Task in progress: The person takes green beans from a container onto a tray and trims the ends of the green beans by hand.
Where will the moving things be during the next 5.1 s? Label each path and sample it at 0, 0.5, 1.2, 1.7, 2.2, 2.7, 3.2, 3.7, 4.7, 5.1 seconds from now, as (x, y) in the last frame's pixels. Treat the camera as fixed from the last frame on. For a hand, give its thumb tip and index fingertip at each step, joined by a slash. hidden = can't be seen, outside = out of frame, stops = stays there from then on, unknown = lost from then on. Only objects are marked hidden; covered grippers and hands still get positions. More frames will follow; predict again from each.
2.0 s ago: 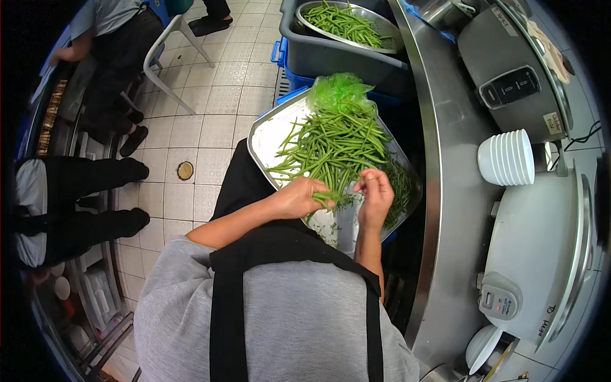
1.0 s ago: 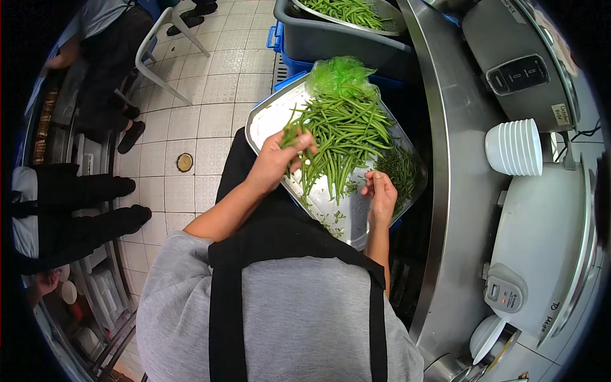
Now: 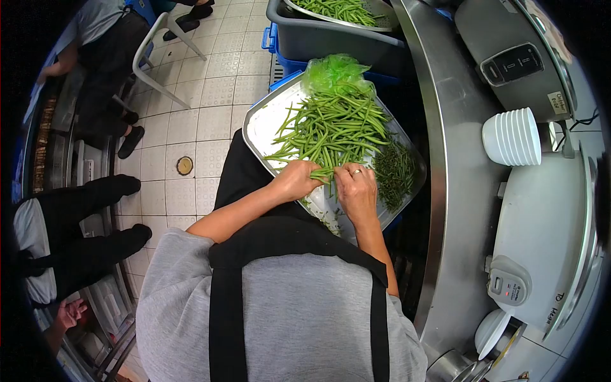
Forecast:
bunch of green beans: (317, 173) (302, 162) (303, 163) (305, 167) (304, 164) (305, 165) (286, 154) (318, 173) (309, 167) (305, 164)
left hand: (324, 182)/(320, 176) (321, 150)/(326, 156) (323, 152)/(323, 156) (326, 157)/(323, 162) (320, 150)/(320, 155) (323, 154)/(321, 157) (293, 133)/(301, 141) (332, 180)/(331, 177) (329, 162)/(331, 165) (326, 155)/(326, 158)
right hand: (339, 176)/(338, 170) (380, 174)/(382, 171) (335, 181)/(337, 174) (334, 178)/(337, 173) (345, 179)/(344, 173) (344, 177)/(341, 179) (377, 178)/(379, 174) (343, 196)/(347, 195) (354, 189)/(350, 188) (347, 194)/(351, 193)

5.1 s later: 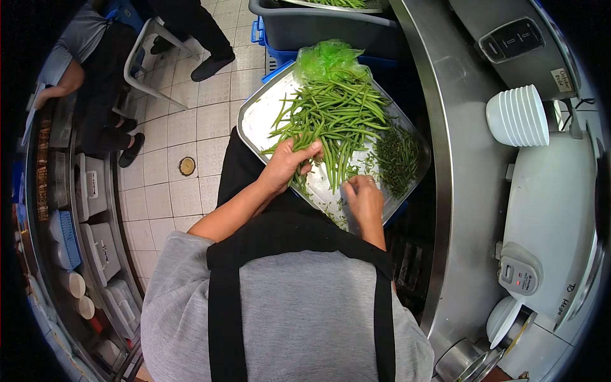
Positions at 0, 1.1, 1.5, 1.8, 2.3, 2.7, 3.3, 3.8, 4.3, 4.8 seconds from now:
bunch of green beans: (301, 156) (333, 184) (333, 182) (315, 156) (308, 152) (311, 156) (311, 153) (332, 184) (312, 156) (305, 160)
left hand: (321, 146)/(322, 148) (337, 192)/(346, 179) (343, 191)/(339, 184) (334, 158)/(335, 162) (329, 153)/(332, 153) (331, 159)/(334, 159) (329, 157)/(322, 161) (327, 190)/(336, 179) (333, 157)/(329, 163) (325, 149)/(329, 151)
right hand: (349, 184)/(353, 182) (354, 197)/(356, 191) (361, 182)/(360, 179) (358, 183)/(355, 176) (365, 180)/(358, 184) (346, 183)/(341, 180) (341, 186)/(345, 186) (349, 191)/(353, 187) (372, 175)/(373, 172) (338, 186)/(337, 179)

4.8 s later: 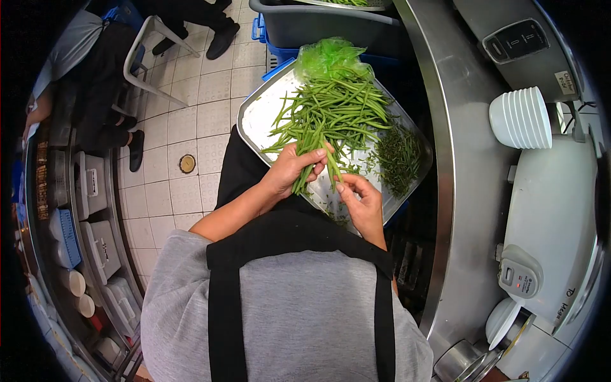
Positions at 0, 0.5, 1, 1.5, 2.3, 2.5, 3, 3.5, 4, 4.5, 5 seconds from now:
bunch of green beans: (305, 159) (306, 160) (304, 160) (303, 158) (315, 157) (328, 176) (328, 182) (338, 188) (306, 149) (304, 151) (293, 150)
left hand: (326, 149)/(330, 151) (322, 149)/(328, 149) (322, 145)/(326, 147) (322, 143)/(325, 145) (331, 164)/(329, 160) (336, 181)/(340, 169) (321, 185)/(322, 177) (337, 191)/(339, 186) (327, 146)/(322, 154) (324, 142)/(321, 151) (312, 135)/(312, 142)
right hand: (339, 186)/(338, 179) (343, 186)/(347, 174) (346, 186)/(346, 183) (342, 193)/(338, 191) (343, 184)/(347, 180) (350, 188)/(352, 180) (350, 188)/(350, 180) (362, 184)/(360, 181) (353, 184)/(355, 179) (336, 187)/(327, 189) (368, 190)/(371, 186)

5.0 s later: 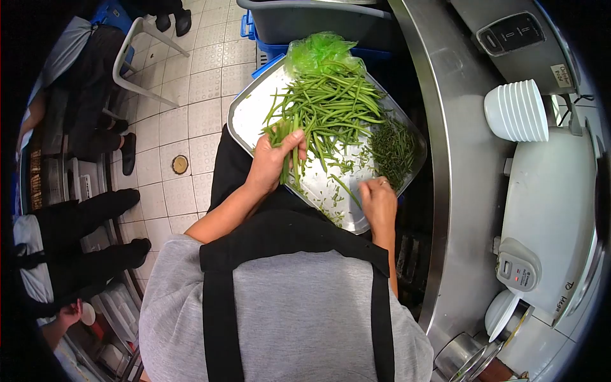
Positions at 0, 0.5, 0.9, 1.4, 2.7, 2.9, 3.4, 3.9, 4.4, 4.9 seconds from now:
bunch of green beans: (284, 148) (322, 189) (323, 185) (325, 184) (307, 161) (302, 160) (302, 161) stops
left hand: (304, 132)/(304, 139) (309, 193)/(317, 184) (317, 188)/(319, 182) (317, 187)/(322, 182) (330, 160)/(326, 163) (327, 154)/(325, 158) (326, 153)/(325, 156) (319, 147)/(322, 152) (314, 142)/(318, 147) (313, 140)/(317, 149)
right hand: (363, 186)/(365, 182) (338, 195)/(340, 190) (345, 192)/(346, 187) (346, 189)/(348, 183) (331, 191)/(331, 189) (333, 192)/(332, 190) (329, 192)/(329, 191) (333, 191)/(334, 197) (334, 192)/(329, 198) (343, 190)/(338, 193)

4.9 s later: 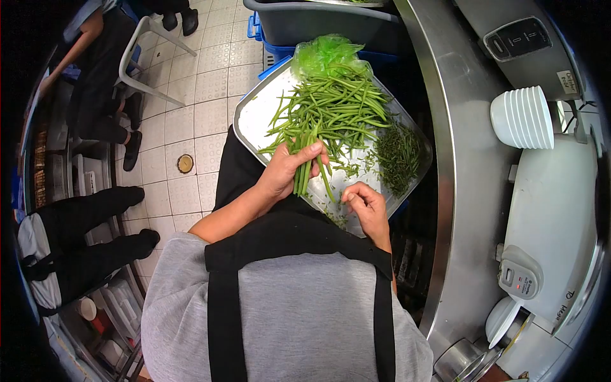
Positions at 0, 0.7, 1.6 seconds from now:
bunch of green beans: (304, 161) (300, 152) (335, 181)
left hand: (319, 144)/(323, 153) (319, 147)/(316, 152) (344, 190)/(341, 181)
right hand: (348, 194)/(343, 197) (331, 174)/(338, 171) (361, 183)/(361, 180)

